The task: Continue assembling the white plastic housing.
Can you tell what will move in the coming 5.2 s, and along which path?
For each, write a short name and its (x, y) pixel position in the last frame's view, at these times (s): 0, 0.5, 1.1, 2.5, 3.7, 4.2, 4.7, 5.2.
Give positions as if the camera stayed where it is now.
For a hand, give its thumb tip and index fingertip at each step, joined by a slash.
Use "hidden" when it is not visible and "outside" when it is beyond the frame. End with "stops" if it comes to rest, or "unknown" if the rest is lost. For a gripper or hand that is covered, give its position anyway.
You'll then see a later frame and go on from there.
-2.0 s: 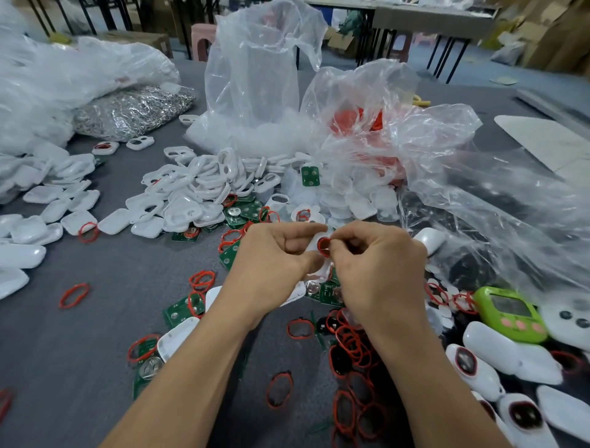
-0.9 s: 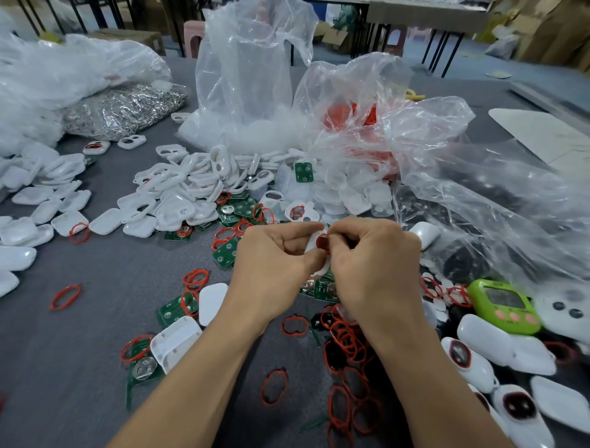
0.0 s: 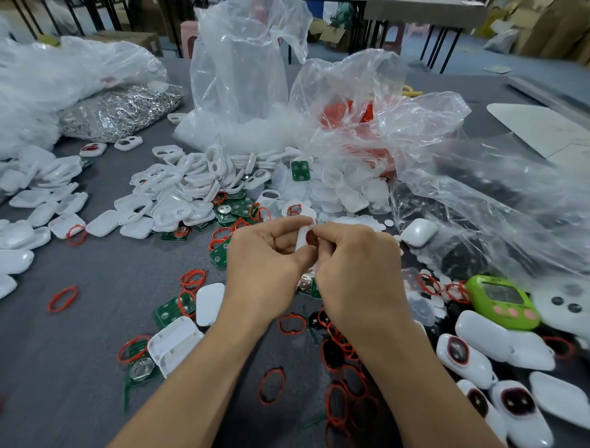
white plastic housing shell: (305, 240) (311, 258) (322, 253) (247, 227) (283, 231) (300, 248) (307, 251) (314, 256)
red oval ring: (312, 237) (314, 246) (321, 241) hidden (282, 222) (302, 236) hidden hidden
black oval lens: hidden hidden hidden hidden (318, 243) (320, 229) (312, 243) (317, 240)
left hand: (310, 249)/(314, 223) (317, 280)/(326, 236) (308, 236)/(318, 230) (258, 208)/(268, 205) (272, 200)/(303, 219) (301, 215)/(324, 232) (309, 219)/(328, 239) (317, 250)/(336, 255)
right hand: (324, 239)/(309, 242) (320, 266)/(328, 240) (328, 238)/(329, 231) (383, 248)/(374, 238) (321, 244)/(311, 252) (317, 239)/(315, 236) (322, 239)/(315, 235) (319, 241)/(331, 241)

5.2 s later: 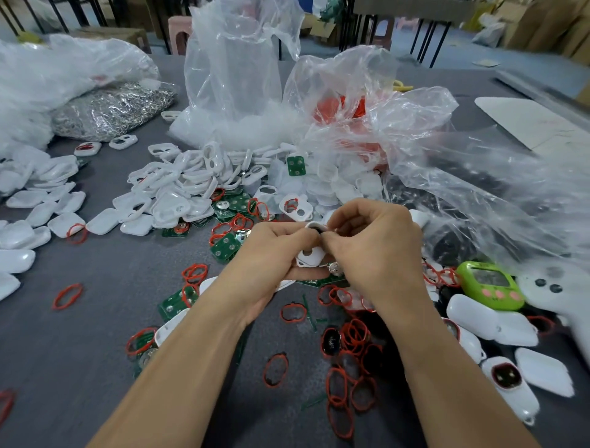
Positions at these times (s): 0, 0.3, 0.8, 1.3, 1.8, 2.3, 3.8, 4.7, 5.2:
white plastic housing shell: (313, 248) (313, 248) (315, 253) (308, 230) (306, 237) (305, 237) (320, 220) (317, 222) (274, 220)
black oval lens: (315, 232) (314, 235) (312, 228) (310, 220) hidden hidden (320, 220) (319, 222) (274, 213)
left hand: (315, 241)/(334, 245) (313, 242)/(334, 243) (320, 235)/(336, 246) (303, 213)/(325, 214) (306, 223)/(326, 233) (297, 222)/(319, 229) (317, 217)/(323, 218) (316, 219)/(336, 215) (273, 219)/(288, 217)
right hand: (318, 232)/(329, 232) (320, 234)/(326, 234) (319, 243)/(326, 241) (317, 224)/(321, 218) (311, 229)/(306, 217) (309, 222)/(313, 224) (329, 213)/(327, 212) (324, 218)/(325, 216) (377, 223)/(359, 217)

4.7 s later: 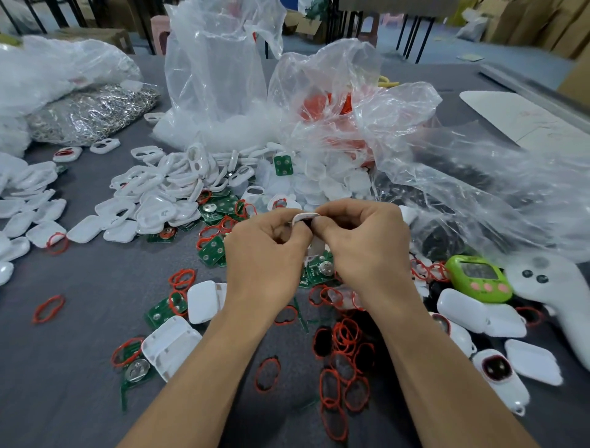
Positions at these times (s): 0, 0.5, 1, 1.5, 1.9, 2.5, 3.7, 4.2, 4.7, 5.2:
white plastic housing shell: (305, 222) (262, 222) (249, 216) (257, 224) (264, 228) (261, 247) (263, 251) (300, 227) (306, 221) (308, 224)
black oval lens: (307, 222) (262, 214) (246, 208) (257, 215) (263, 220) (258, 240) (262, 243) (295, 221) (301, 214) (303, 216)
small white button: hidden hidden hidden hidden hidden hidden hidden (322, 214) (312, 226) hidden
left hand: (304, 219)/(323, 214) (261, 221)/(275, 218) (257, 215)/(261, 206) (265, 221)/(264, 214) (272, 224)/(271, 219) (276, 249)/(274, 237) (253, 229)/(279, 231) (295, 207)/(300, 207) (306, 212)/(306, 199) (312, 218)/(310, 203)
right hand: (312, 217)/(313, 215) (366, 221)/(348, 215) (316, 247)/(327, 234) (330, 249)/(316, 248) (364, 251)/(345, 243) (395, 224)/(372, 218) (365, 232)/(358, 226) (322, 217)/(322, 208) (309, 228)/(315, 220) (313, 233)/(309, 228)

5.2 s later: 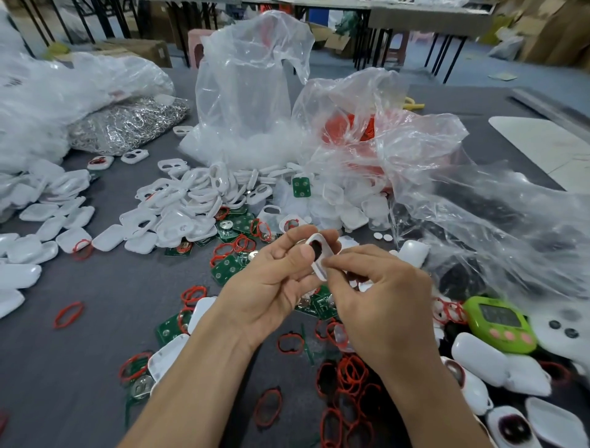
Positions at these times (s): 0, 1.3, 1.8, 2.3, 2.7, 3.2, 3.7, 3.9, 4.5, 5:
white plastic housing shell: (320, 256) (281, 233) (282, 234) (290, 239) (300, 248) (308, 256) (304, 252) (304, 248) (302, 248) (289, 242)
black oval lens: (315, 248) (278, 227) (280, 226) (287, 232) (300, 239) (310, 245) (303, 241) (304, 239) (301, 240) (288, 234)
small white button: hidden (282, 244) (284, 244) (292, 249) (299, 258) hidden hidden hidden hidden hidden
translucent plastic insert: hidden (342, 275) (339, 265) (335, 249) (325, 247) (307, 251) (304, 250) (304, 247) (302, 248) (289, 241)
left hand: (324, 254)/(324, 233) (264, 217)/(293, 212) (265, 214)/(293, 210) (273, 217)/(300, 217) (285, 220)/(316, 224) (296, 226)/(321, 232) (291, 226)/(318, 230) (289, 223)/(317, 227) (286, 225)/(313, 226) (271, 219)/(300, 222)
right hand: (324, 264)/(321, 259) (377, 253)/(362, 242) (342, 271)/(350, 268) (349, 240)/(349, 234) (328, 231)/(330, 226) (302, 226)/(303, 226) (301, 222)/(311, 210) (326, 230)/(324, 226) (314, 260)/(299, 245) (329, 304)/(312, 290)

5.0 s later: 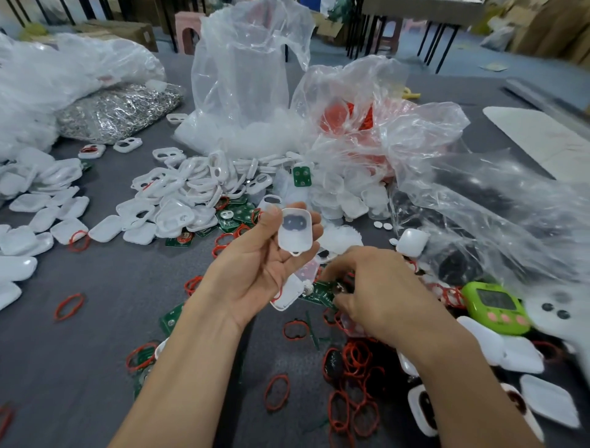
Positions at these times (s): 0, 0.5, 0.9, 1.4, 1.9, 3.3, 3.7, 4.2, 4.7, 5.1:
white plastic housing shell: (295, 231) (305, 235) (317, 251) (318, 256) (279, 223) (277, 224) stops
black oval lens: (294, 223) (303, 226) (315, 239) (296, 227) (277, 215) (275, 215) (279, 218) (277, 215) (276, 217) (277, 219)
translucent plastic insert: (295, 230) (305, 234) (316, 252) (297, 237) (279, 222) (277, 223) stops
green circuit board: (332, 290) (359, 235) (333, 240) (321, 252) (321, 286) (276, 330) (276, 325) (276, 313) (276, 317) (276, 327)
left hand: (276, 208)/(305, 211) (288, 215)/(312, 211) (307, 231)/(327, 225) (309, 232)/(330, 230) (261, 206)/(288, 202) (260, 203)/(283, 201) (262, 206)/(285, 204) (259, 203)/(284, 201) (260, 205)/(284, 202) (262, 208)/(286, 205)
right hand: (333, 292)/(317, 278) (352, 234)/(356, 218) (335, 231)/(340, 232) (330, 238)/(330, 240) (326, 267)/(310, 267) (295, 327)/(293, 343) (295, 316)/(282, 337) (286, 301)/(274, 307) (290, 322)/(273, 322) (300, 331)/(289, 344)

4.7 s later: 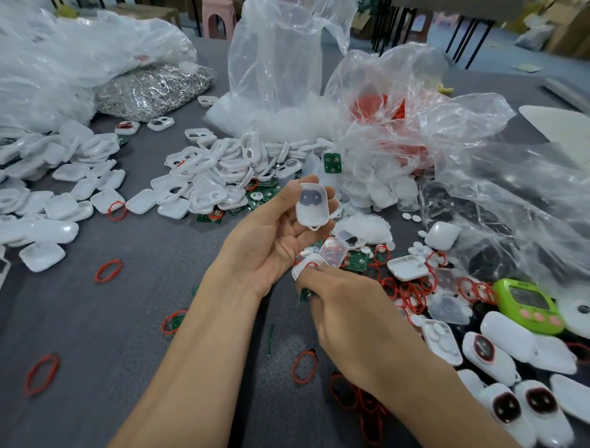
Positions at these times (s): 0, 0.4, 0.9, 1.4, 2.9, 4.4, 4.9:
white plastic housing shell: (312, 206) (313, 208) (317, 214) (330, 220) (346, 235) stops
black oval lens: (311, 197) (312, 200) (316, 205) (331, 210) hidden hidden hidden
translucent plastic insert: (312, 205) (313, 207) (317, 213) (330, 219) hidden hidden hidden
green circuit board: (305, 295) (304, 305) (330, 261) (367, 198) (348, 233) (345, 230) (347, 234)
left hand: (297, 183)/(319, 183) (299, 187)/(320, 186) (302, 191)/(327, 192) (319, 194)/(344, 197) (343, 208)/(366, 213) (339, 238)/(366, 214) (344, 241)/(370, 220)
right hand: (318, 302)/(302, 300) (327, 311)/(316, 322) (327, 322)/(325, 332) (366, 197)/(375, 191) (356, 216)/(354, 210) (358, 217)/(351, 213) (358, 218)/(353, 217)

